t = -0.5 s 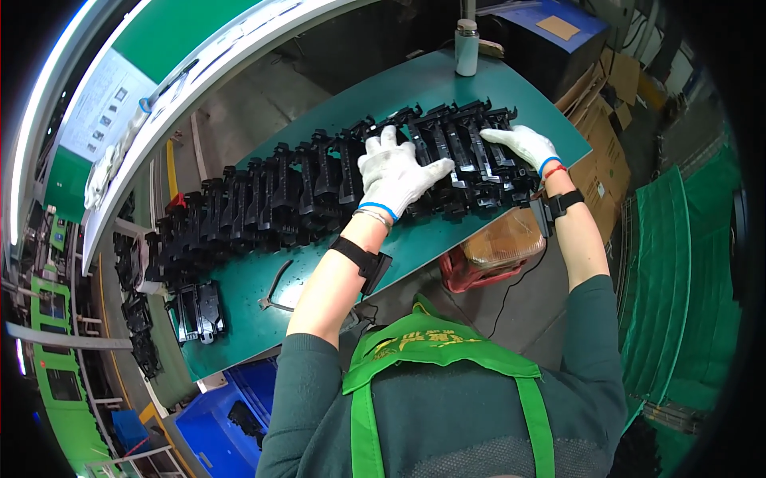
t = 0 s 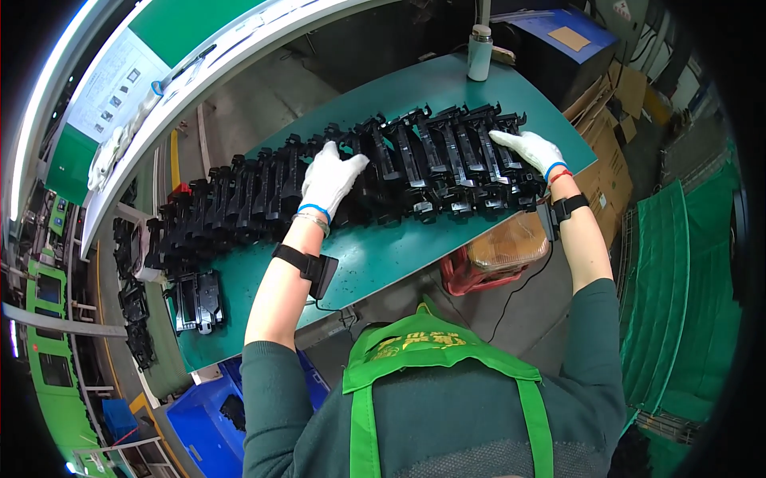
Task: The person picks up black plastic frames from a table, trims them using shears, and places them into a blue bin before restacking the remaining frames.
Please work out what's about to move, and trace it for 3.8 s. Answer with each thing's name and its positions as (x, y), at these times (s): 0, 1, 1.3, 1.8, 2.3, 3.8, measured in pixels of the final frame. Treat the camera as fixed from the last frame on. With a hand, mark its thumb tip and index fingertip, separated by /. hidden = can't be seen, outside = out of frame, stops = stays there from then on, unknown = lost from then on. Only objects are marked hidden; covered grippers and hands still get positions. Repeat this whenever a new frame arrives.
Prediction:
bunch of black plastic frames: (440, 165) (461, 161) (458, 160) (448, 158) (395, 155) (455, 158)
left hand: (365, 154)/(334, 143) (397, 138)/(398, 144) (391, 150)/(394, 154) (389, 150)/(392, 155) (339, 150)/(346, 149) (424, 142)/(422, 145)
right hand: (493, 137)/(518, 145) (522, 140)/(518, 141) (525, 137)/(517, 133) (507, 144)/(500, 144) (450, 126)/(451, 125) (485, 140)/(482, 142)

